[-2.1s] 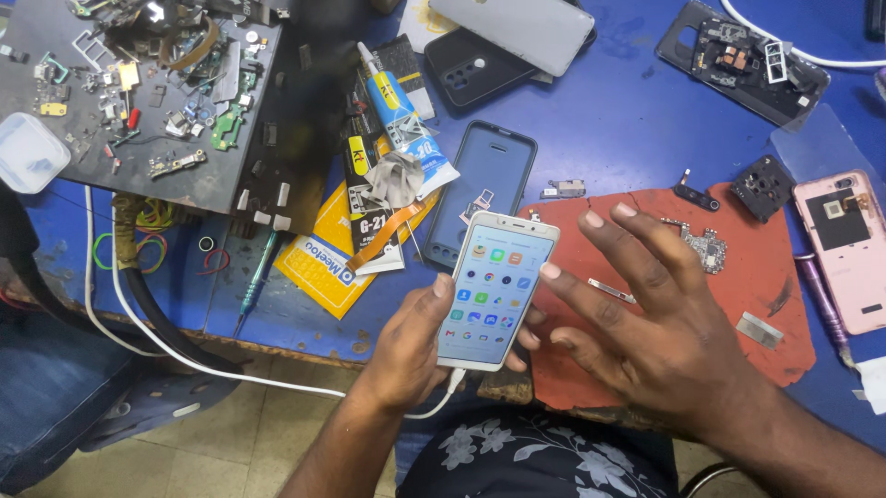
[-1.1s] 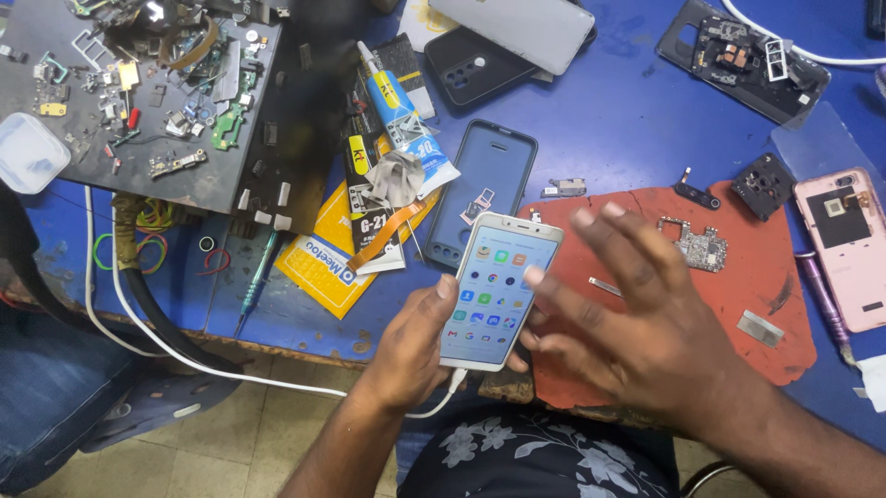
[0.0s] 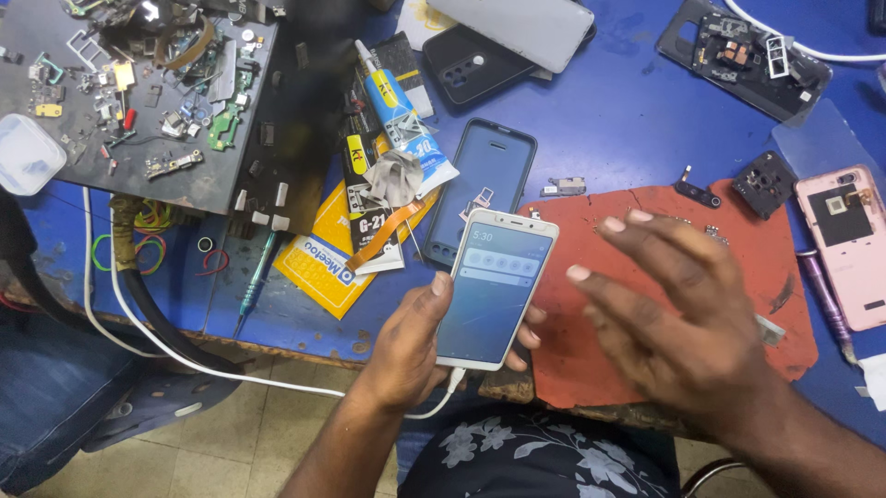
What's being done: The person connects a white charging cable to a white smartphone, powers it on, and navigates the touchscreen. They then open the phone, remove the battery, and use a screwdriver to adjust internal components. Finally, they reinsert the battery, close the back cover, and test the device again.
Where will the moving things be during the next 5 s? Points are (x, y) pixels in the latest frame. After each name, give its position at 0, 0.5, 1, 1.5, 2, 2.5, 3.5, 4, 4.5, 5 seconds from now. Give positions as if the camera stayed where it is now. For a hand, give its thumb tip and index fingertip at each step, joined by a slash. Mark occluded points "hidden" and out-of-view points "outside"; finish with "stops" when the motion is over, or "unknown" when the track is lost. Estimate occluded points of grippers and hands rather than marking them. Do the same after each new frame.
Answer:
white smartphone: (494, 289) (493, 287) (491, 287) (491, 289) (491, 288) (492, 289) (493, 287) (588, 326) (576, 327) (565, 323)
white charging cable: (228, 375) (235, 374) (232, 374) (230, 376) (230, 375) (230, 376) (234, 372) (239, 369) (257, 370) (299, 370)
small thin metal bracket: (606, 285) (604, 283) (601, 294) (615, 287) hidden hidden hidden hidden hidden (625, 316)
left hand: (436, 269)/(520, 289) (435, 266)/(520, 297) (436, 266)/(518, 296) (434, 267)/(517, 299) (434, 267)/(518, 297) (435, 265)/(518, 298) (446, 275)/(514, 298) (579, 385)/(578, 277) (576, 378)/(583, 287) (577, 381)/(585, 342)
right hand: (601, 308)/(585, 272) (614, 300)/(613, 282) (607, 304)/(618, 285) (624, 299)/(642, 294) (617, 287)/(598, 242) (628, 288)/(599, 252) (646, 262)/(644, 235) (829, 213)/outside (705, 331)/(704, 308) (627, 343)/(621, 318)

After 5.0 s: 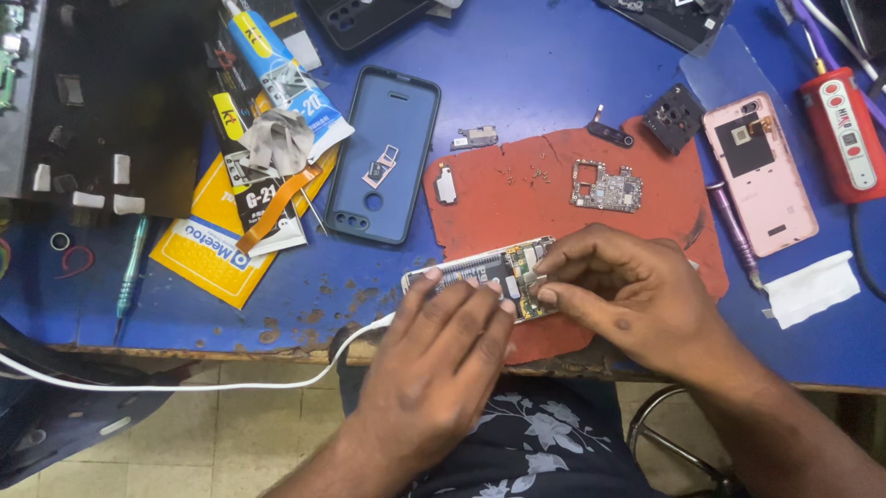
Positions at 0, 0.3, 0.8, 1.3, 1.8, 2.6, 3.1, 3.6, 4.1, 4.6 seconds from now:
white smartphone: (482, 286) (479, 285) (480, 286) (480, 290) (483, 290) (508, 291) stops
purple screwdriver: (735, 232) (735, 232) (735, 232) (735, 232) (735, 232) (735, 232) (735, 232) (783, 208) outside outside
small thin metal bracket: (541, 270) (531, 275) (527, 268) (522, 268) hidden hidden hidden hidden hidden hidden
left hand: (501, 345)/(503, 304) (502, 357)/(513, 313) (516, 358)/(522, 303) (520, 357)/(523, 305) (518, 359)/(525, 312) (536, 450)/(553, 416) outside/(581, 477) unknown
right hand: (550, 297)/(541, 272) (543, 289)/(537, 267) (533, 279)/(532, 258) (526, 283)/(527, 250) (526, 283)/(547, 253) (815, 225)/(834, 216) (781, 239)/(799, 218) (773, 234)/(787, 204) outside (880, 194)/outside

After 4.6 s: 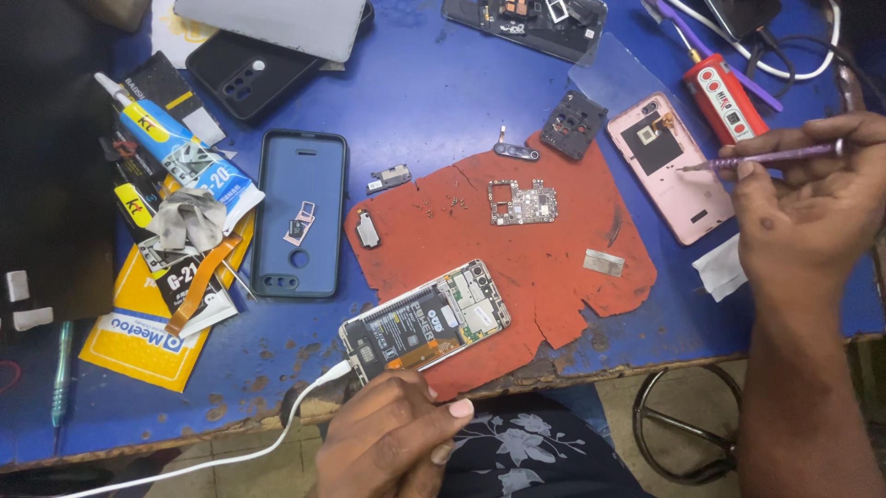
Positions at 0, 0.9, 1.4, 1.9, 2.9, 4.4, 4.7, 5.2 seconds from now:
purple screwdriver: (768, 158) (549, 299) (536, 344) (533, 327) (488, 302) hidden hidden hidden
left hand: (452, 426)/(456, 405) (463, 371)/(449, 351) (447, 363)/(434, 353) (446, 362)/(427, 349) (467, 391)/(446, 330) (462, 378)/(456, 329) (461, 371)/(458, 319) (461, 372)/(457, 317)
right hand: (754, 173)/(809, 145) (549, 305)/(582, 266) (536, 351)/(581, 316) (537, 336)/(573, 295) (487, 311)/(507, 306) (459, 335)/(451, 307) (456, 316)/(445, 284) (451, 316)/(447, 280)

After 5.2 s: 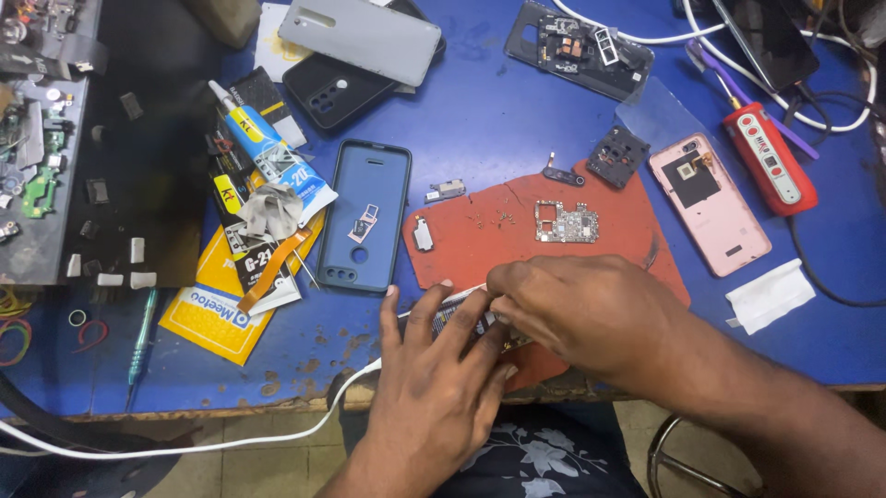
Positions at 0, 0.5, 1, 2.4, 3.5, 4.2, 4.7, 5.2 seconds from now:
purple screwdriver: hidden (841, 198) (804, 238) (574, 341) (522, 343) hidden hidden hidden
left hand: (507, 370)/(506, 318) (505, 374)/(506, 329) (507, 362)/(510, 322) (488, 349)/(487, 340) (486, 364)/(477, 327) (487, 365)/(479, 324) (483, 368)/(491, 319) (486, 367)/(492, 317)
right hand: (504, 313)/(503, 281) (804, 194)/(875, 174) (773, 241)/(838, 214) (555, 354)/(595, 318) (529, 353)/(545, 331) (520, 363)/(525, 329) (515, 359)/(515, 326) (514, 351)/(512, 323)

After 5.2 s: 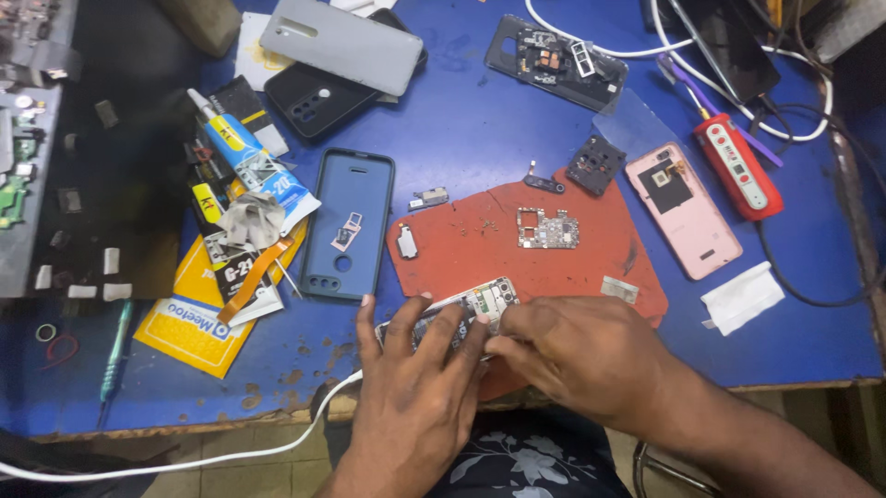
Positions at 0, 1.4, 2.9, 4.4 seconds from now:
purple screwdriver: hidden hidden (677, 271) (561, 323)
left hand: (475, 372)/(481, 322) (473, 370)/(479, 326) (495, 360)/(491, 325) (494, 365)/(478, 324)
right hand: (503, 356)/(502, 328) (503, 367)/(498, 337) (648, 279)/(711, 242) (547, 344)/(577, 303)

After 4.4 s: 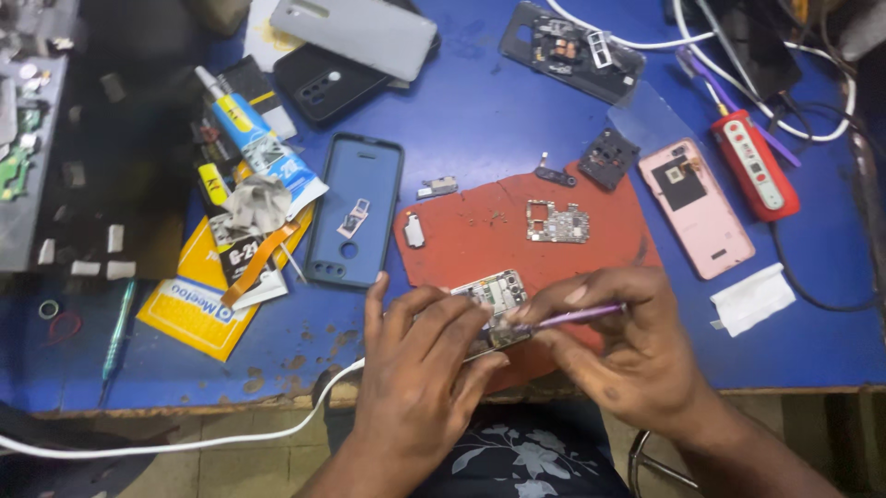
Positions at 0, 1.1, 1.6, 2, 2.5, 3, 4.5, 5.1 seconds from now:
white smartphone: (455, 320) (441, 319) (441, 321) (442, 323) (461, 319) (470, 327) (487, 311) (487, 311)
purple screwdriver: (565, 318) (480, 304) (479, 306) (542, 282) (630, 249) (673, 276) hidden (674, 279)
pink phone back cover: (696, 209) (696, 209) (696, 209) (696, 209) (696, 209) (696, 209) (572, 309) (498, 370)
left hand: (495, 359)/(481, 317) (478, 360)/(466, 316) (478, 361)/(467, 316) (479, 361)/(468, 317) (478, 365)/(474, 315) (481, 367)/(474, 310) (517, 408)/(463, 261) (469, 436)/(444, 302)
right hand: (550, 339)/(582, 298) (489, 299)/(486, 275) (479, 295)/(490, 272) (484, 301)/(482, 275) (612, 251)/(624, 231) (676, 287)/(689, 274) (599, 367)/(628, 266) (709, 265)/(718, 235)

